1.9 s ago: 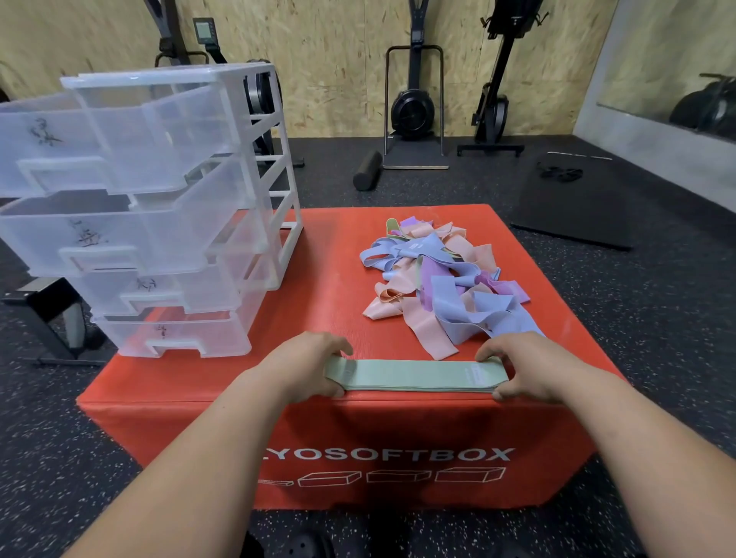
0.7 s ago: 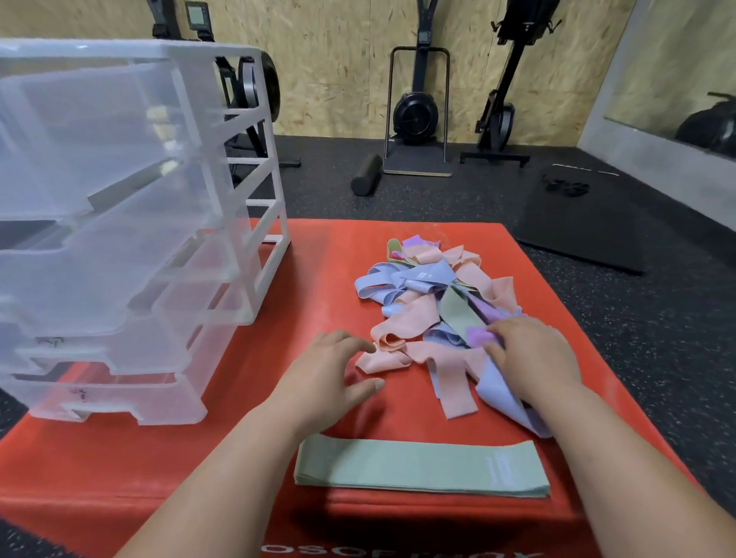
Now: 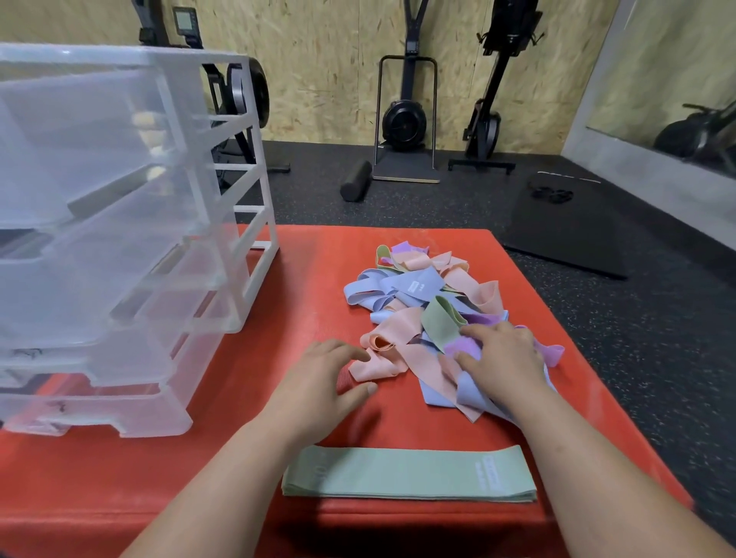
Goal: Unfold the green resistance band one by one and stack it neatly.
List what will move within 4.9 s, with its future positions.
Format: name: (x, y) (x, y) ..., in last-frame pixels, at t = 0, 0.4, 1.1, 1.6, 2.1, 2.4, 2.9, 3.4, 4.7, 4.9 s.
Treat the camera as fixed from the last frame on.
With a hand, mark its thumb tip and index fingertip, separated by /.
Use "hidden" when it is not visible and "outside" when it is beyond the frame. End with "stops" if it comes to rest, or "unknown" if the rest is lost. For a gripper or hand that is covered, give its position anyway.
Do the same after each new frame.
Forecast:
green resistance band: (442, 321) (457, 317) (497, 366) (488, 358) (440, 367) (415, 379) (403, 399) (403, 388) (419, 427) (416, 453)
purple resistance band: (465, 344) (492, 321) (563, 371) stops
blue resistance band: (485, 394) (504, 411) stops
left hand: (373, 384)/(369, 359) (372, 385)/(369, 361) (394, 390)/(394, 365) (412, 367)/(411, 341) (431, 383)/(424, 345) (400, 367)/(395, 335) (393, 383)/(380, 359) (360, 346)/(360, 353) (299, 409)/(291, 408) (300, 429)/(292, 426)
right hand: (456, 353)/(461, 333) (490, 326)/(490, 321) (514, 381)/(511, 352) (485, 332)/(478, 308) (447, 329)/(442, 315) (444, 354)/(438, 334) (401, 385)/(393, 364) (410, 394)/(414, 375) (540, 432)/(536, 402) (533, 448)/(528, 424)

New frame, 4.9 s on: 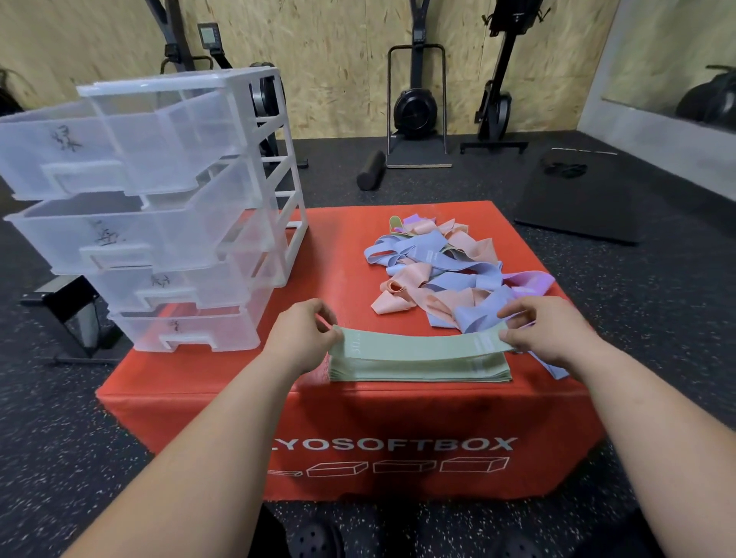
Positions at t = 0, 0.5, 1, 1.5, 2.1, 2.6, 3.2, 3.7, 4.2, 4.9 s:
green resistance band: (421, 346) (419, 363) (421, 364) (424, 363) (419, 367) stops
green resistance band: hidden hidden hidden hidden hidden hidden (450, 243) (466, 273) (455, 274) (449, 261)
blue resistance band: (473, 274) (473, 274) (473, 274) (473, 274) (473, 274) (473, 274) (441, 256) (478, 303) stops
left hand: (338, 332)/(333, 329) (336, 346)/(336, 341) (354, 381)/(363, 342) (367, 374)/(366, 334) (384, 302)/(377, 275) (383, 294)/(378, 275) (376, 296)/(372, 279) (377, 293)/(375, 279) (378, 297)/(377, 281) (388, 284)/(389, 270)
right hand: (506, 341)/(502, 324) (500, 361)/(486, 342) (489, 387)/(470, 349) (479, 372)/(471, 337) (426, 289)/(429, 274) (428, 276)/(431, 285) (455, 235)/(445, 234) (484, 276)/(504, 281) (461, 292)/(463, 288) (452, 241)/(450, 237)

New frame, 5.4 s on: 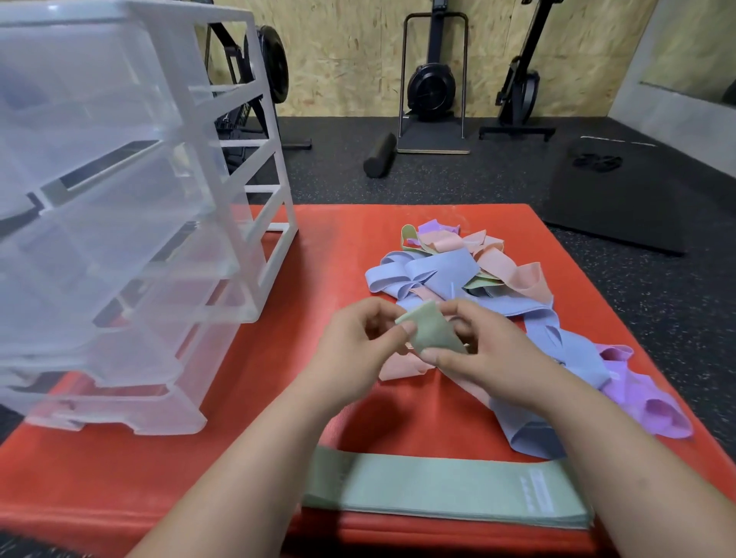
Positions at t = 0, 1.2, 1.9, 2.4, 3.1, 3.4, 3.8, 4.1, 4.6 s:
green resistance band: (432, 329) (437, 335) (442, 457) (440, 479) (443, 478) stops
left hand: (407, 327)/(407, 328) (323, 317)/(324, 320) (310, 427)/(300, 426) (314, 434)/(308, 430) (330, 514)/(353, 434) (338, 519)/(355, 437) (384, 454)/(375, 388) (385, 389)/(375, 347) (388, 363)/(381, 331)
right hand: (425, 351)/(428, 328) (543, 345)/(540, 338) (578, 457)/(584, 439) (565, 479)/(563, 451) (564, 544)/(527, 458) (561, 551)/(529, 459) (522, 429)/(529, 387) (479, 361)/(488, 316) (472, 315)/(477, 287)

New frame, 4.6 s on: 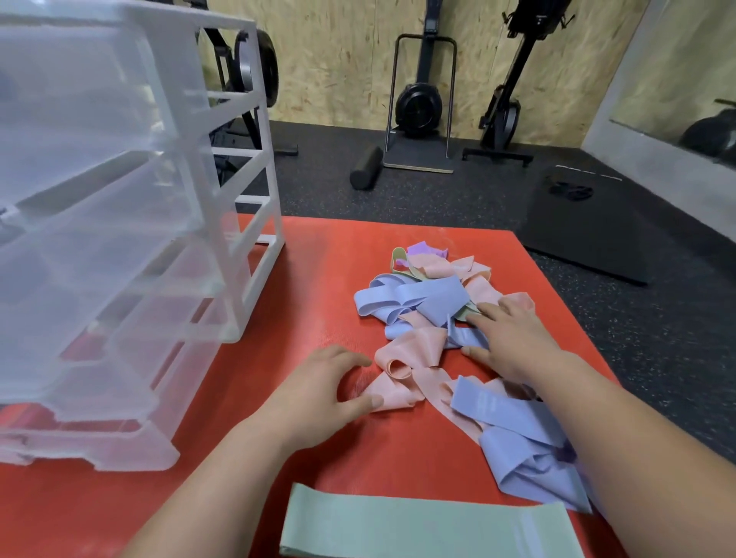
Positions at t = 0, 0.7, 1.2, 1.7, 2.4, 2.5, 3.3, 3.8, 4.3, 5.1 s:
green resistance band: (467, 311) (498, 287) (512, 398) (505, 388) (511, 387) (519, 386) (494, 423) (446, 489) (435, 547) (436, 539)
left hand: (379, 396)/(371, 360) (380, 416)/(372, 374) (391, 445)/(387, 405) (457, 407)/(454, 367) (459, 412)/(450, 408) (445, 409)/(433, 408) (359, 438)/(369, 405) (304, 446)/(305, 422) (292, 492)/(304, 465) outside/(347, 475)
right hand: (461, 345)/(466, 315) (557, 274)/(547, 264) (547, 413)/(554, 379) (515, 397)/(512, 368) (577, 378)/(579, 363) (620, 368)/(625, 359) (631, 408)/(635, 393) (585, 490)/(584, 459) (562, 530)/(552, 497) outside/(511, 505)

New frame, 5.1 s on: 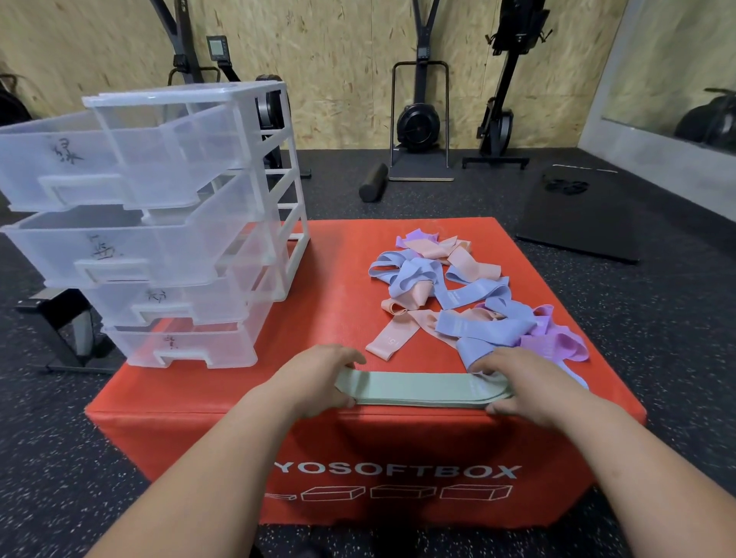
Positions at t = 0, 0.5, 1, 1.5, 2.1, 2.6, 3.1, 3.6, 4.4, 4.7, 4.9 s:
stack of green resistance bands: (422, 390) (423, 389) (426, 388) (433, 389) (434, 386) (428, 390) (424, 384) (377, 372) (350, 378) stops
green resistance band: (422, 387) (423, 386) (426, 385) (433, 386) (434, 384) (428, 388) (424, 384) (377, 372) (350, 378) stops
left hand: (354, 401)/(364, 356) (353, 402)/(363, 361) (365, 401)/(372, 353) (373, 403)/(371, 377) (375, 407)/(372, 377) (452, 334)/(451, 349) (423, 349)/(412, 332) (338, 333)/(331, 322) (340, 379)/(340, 343) (343, 385)/(340, 353) (344, 383)/(342, 353)
right hand: (488, 415)/(472, 371) (493, 415)/(476, 370) (488, 382)/(489, 357) (499, 393)/(518, 399) (497, 375)/(501, 378) (463, 348)/(472, 351) (460, 307)/(442, 333) (383, 390)/(380, 341) (353, 405)/(348, 355) (352, 386)/(368, 354) (351, 367)/(373, 379)

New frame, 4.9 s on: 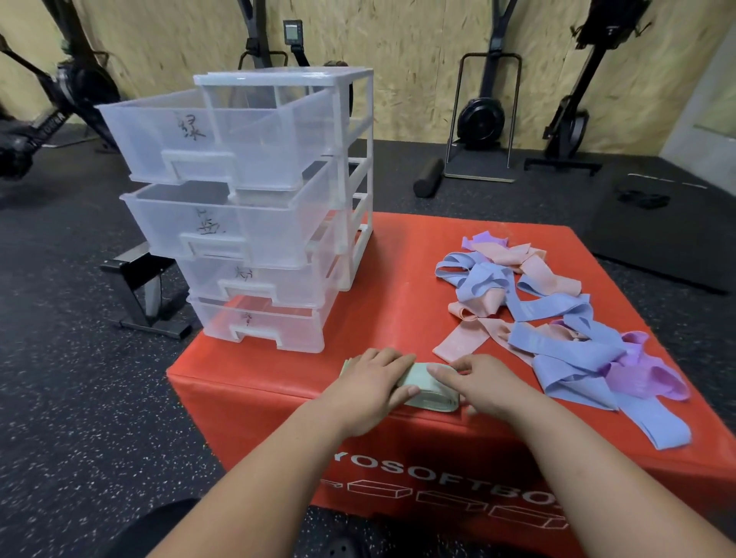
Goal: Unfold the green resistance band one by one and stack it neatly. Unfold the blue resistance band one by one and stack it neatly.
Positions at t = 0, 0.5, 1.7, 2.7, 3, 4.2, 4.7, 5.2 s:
stack of green resistance bands: (423, 385) (417, 378) (378, 290) (380, 278) (380, 275) (383, 290) stops
green resistance band: (423, 385) (417, 378) (378, 290) (380, 278) (380, 275) (383, 290) stops
blue resistance band: (565, 349) (565, 349) hidden hidden hidden (543, 339) (545, 293) (521, 303)
left hand: (415, 385)/(412, 354) (411, 391)/(403, 361) (368, 288)/(361, 276) (380, 290)/(375, 281) (386, 293)/(378, 278) (484, 369)/(482, 342) (477, 327)/(478, 311) (496, 309)/(496, 313)
right hand: (427, 371)/(444, 386) (427, 377)/(447, 357) (384, 276)/(379, 261) (391, 260)/(391, 249) (424, 273)/(423, 257) (551, 349)/(553, 338) (551, 305)/(550, 294) (512, 314)/(519, 317)

